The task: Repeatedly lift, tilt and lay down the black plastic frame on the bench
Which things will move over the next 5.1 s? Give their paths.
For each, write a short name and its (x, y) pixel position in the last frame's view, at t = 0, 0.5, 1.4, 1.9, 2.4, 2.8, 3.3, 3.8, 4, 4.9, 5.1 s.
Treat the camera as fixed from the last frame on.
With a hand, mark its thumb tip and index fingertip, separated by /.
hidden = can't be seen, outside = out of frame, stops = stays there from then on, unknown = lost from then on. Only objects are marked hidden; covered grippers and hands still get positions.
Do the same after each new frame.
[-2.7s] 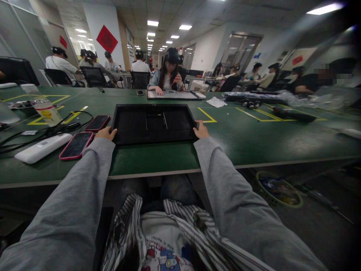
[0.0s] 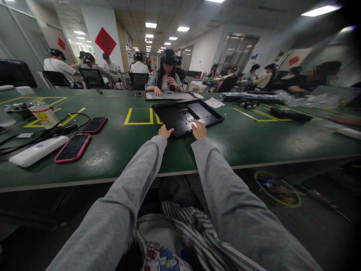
black plastic monitor bezel frame: (188, 116) (174, 119) (150, 124) (153, 123) (154, 84) (153, 105) (153, 122) stops
black plastic monitor back cover: (188, 117) (175, 120) (151, 125) stops

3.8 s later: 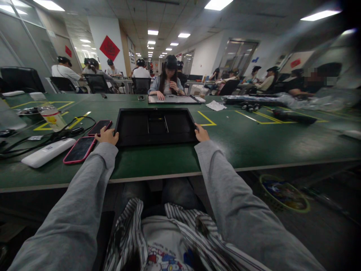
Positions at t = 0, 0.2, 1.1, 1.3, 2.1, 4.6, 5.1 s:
black plastic monitor bezel frame: (156, 126) (156, 126) (156, 126) (157, 126) (158, 116) (173, 105) (156, 118)
black plastic monitor back cover: (156, 126) (156, 126) (156, 127) (157, 127) (158, 117) (158, 125) (158, 125)
left hand: (118, 133)/(116, 130) (119, 133)/(116, 131) (141, 148)/(142, 143) (141, 146)/(142, 142) (149, 127)/(143, 127) (131, 121)/(128, 120) (118, 126)/(114, 127)
right hand: (196, 130)/(195, 123) (195, 131)/(195, 123) (178, 144)/(175, 140) (178, 143)/(176, 140) (171, 123)/(173, 126) unknown

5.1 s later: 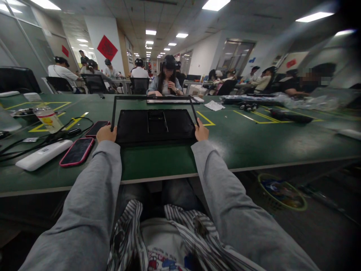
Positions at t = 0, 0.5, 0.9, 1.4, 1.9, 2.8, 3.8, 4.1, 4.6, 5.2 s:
black plastic monitor bezel frame: (155, 118) (155, 125) stops
left hand: (116, 127)/(112, 128) (119, 132)/(115, 133) stops

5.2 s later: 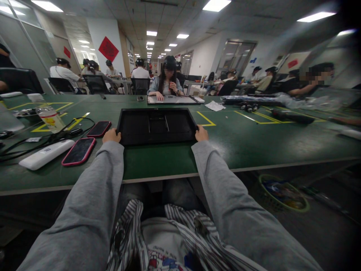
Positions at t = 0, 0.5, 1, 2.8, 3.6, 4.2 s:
black plastic monitor bezel frame: (157, 125) (157, 117) (157, 109) (158, 110) (158, 122) (158, 124)
left hand: (120, 133)/(117, 130) (117, 127)/(114, 122) (116, 123)/(111, 117) (116, 123)/(112, 117) (120, 129)/(117, 125) (121, 132)/(118, 128)
right hand: (197, 131)/(197, 125) (200, 127)/(200, 119) (202, 124)/(204, 112) unknown

